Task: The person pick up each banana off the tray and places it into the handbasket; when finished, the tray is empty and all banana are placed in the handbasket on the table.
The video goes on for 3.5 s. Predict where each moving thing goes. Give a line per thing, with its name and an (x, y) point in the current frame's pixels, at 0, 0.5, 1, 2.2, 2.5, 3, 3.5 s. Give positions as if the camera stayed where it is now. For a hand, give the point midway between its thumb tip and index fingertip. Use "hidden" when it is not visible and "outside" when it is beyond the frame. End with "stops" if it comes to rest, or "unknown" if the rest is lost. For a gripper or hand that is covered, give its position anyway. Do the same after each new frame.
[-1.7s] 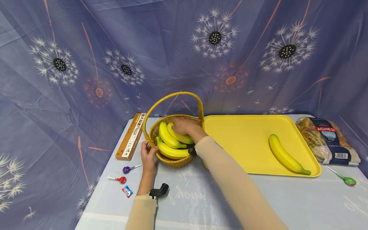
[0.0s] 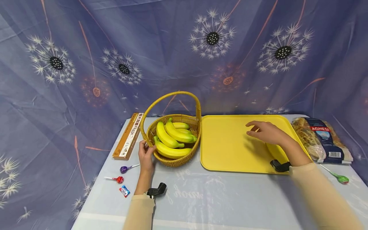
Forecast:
yellow banana: (278, 153) (279, 155) (248, 145) (184, 118) (183, 124) stops
right hand: (248, 130) (267, 143) (238, 133) (174, 109) (177, 115) (179, 120) (179, 119)

